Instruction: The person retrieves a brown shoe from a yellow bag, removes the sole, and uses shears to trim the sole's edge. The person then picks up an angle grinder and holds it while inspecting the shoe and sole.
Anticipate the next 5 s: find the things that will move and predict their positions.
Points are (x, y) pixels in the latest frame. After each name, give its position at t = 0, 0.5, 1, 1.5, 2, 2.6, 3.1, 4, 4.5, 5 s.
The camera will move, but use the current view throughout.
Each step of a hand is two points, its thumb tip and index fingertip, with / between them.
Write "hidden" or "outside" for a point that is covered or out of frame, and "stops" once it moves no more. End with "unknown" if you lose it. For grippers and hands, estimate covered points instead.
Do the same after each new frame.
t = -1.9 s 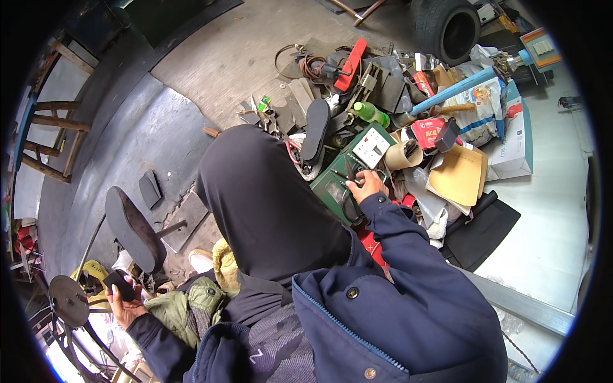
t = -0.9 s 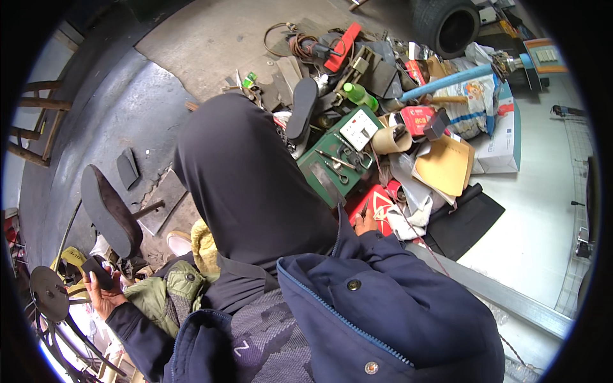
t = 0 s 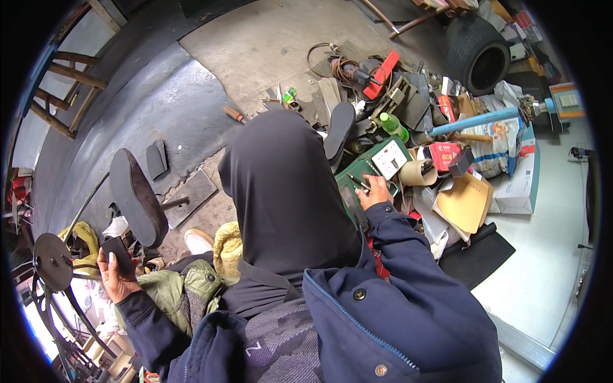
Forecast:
black smartphone: (118, 257) (122, 254) (127, 254) (147, 231) (133, 256) hidden hidden (175, 353) stops
loose black shoe sole: (338, 130) (338, 130) (338, 130) (338, 130) (338, 130) (351, 122) (351, 123) (85, 240) (153, 329) (183, 317)
left hand: (110, 256)/(103, 245) (113, 252)/(106, 241) (117, 251)/(109, 238) (139, 239)/(119, 223) (128, 252)/(119, 235) (120, 310)/(110, 302) (113, 303)/(104, 296) (125, 313)/(105, 267) (159, 330)/(163, 334) (186, 319)/(192, 323)
right hand: (359, 191)/(366, 177) (360, 196)/(369, 199) (369, 179)/(375, 180) (359, 166)/(360, 163) (355, 141)/(359, 137) (336, 140)/(348, 139) (335, 151)/(350, 143) (123, 249)/(98, 207) (141, 238)/(131, 214) (201, 212)/(191, 191)

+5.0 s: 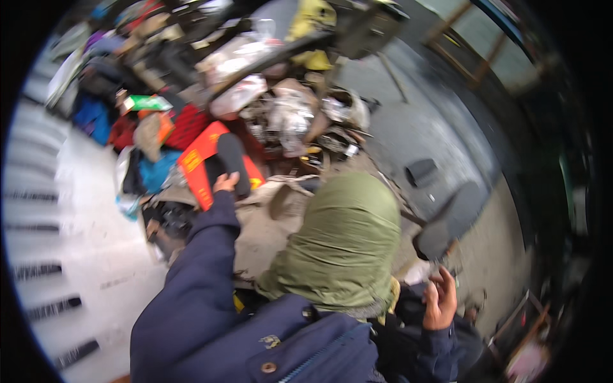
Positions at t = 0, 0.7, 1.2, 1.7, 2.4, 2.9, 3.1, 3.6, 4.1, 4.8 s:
red and black corded angle grinder: (466, 323) (466, 323) (466, 323) (466, 323) (466, 323) (466, 322) (461, 322) (463, 321) (512, 313) (527, 257)
left hand: (234, 172)/(225, 173) (222, 156)/(215, 150) (230, 180)/(215, 172) (236, 179)/(230, 163) (218, 142)/(214, 130) (308, 154)/(313, 125) (307, 152)/(309, 129) (316, 161)/(321, 136) (430, 191)/(456, 168) (536, 280)/(539, 243)
right hand: (432, 285)/(442, 268) (467, 328)/(485, 318) (477, 334)/(488, 322) (479, 327)/(488, 314) (488, 338)/(497, 330) (458, 327)/(464, 331) (454, 329)/(464, 333) (453, 332)/(461, 337) (491, 327)/(498, 325) (485, 290)/(509, 275)

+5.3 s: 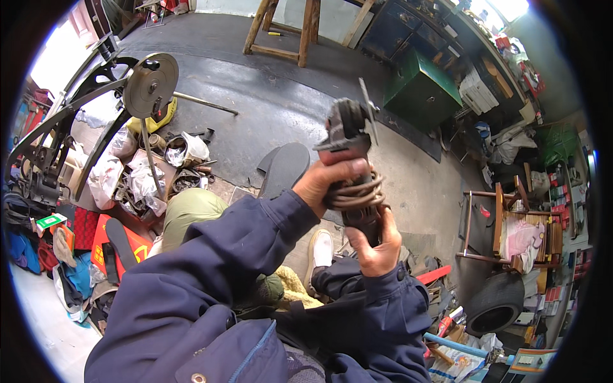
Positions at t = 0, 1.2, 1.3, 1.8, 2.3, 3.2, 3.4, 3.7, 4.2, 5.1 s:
red and black corded angle grinder: (352, 177) (296, 139) (299, 152) (263, 116) (323, 180) (287, 132) (293, 152) (280, 127) (268, 129) (284, 132)
left hand: (361, 165)/(369, 160) (241, 101)/(314, 107) (258, 106)/(322, 117) (227, 94)/(259, 87) (284, 136)/(349, 153) (230, 100)/(303, 99) (254, 105)/(317, 120) (264, 102)/(290, 102) (211, 98)/(283, 87) (253, 102)/(285, 105)
right hand: (354, 230)/(371, 204) (383, 214)/(382, 200) (387, 219)/(385, 192) (335, 280)/(340, 236) (307, 235)/(305, 219) (316, 278)/(317, 272) (372, 225)/(368, 223) (442, 234)/(440, 227) (346, 246)/(349, 216) (327, 292)/(318, 285)

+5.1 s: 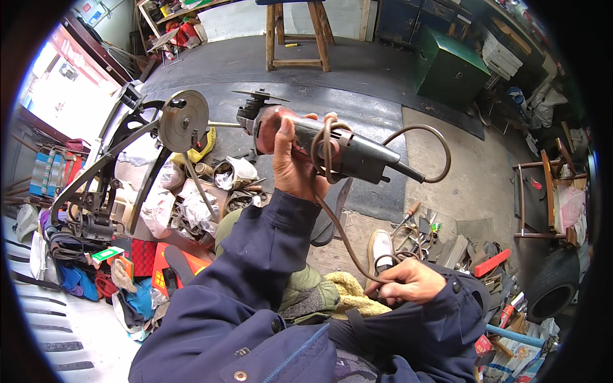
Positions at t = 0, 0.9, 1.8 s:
red and black corded angle grinder: (316, 144) (278, 134) (257, 130)
left hand: (280, 121)/(312, 116) (238, 119)/(269, 108) (216, 123)/(250, 105)
right hand: (381, 294)/(373, 288) (412, 261)/(416, 255) (470, 243)/(467, 236)

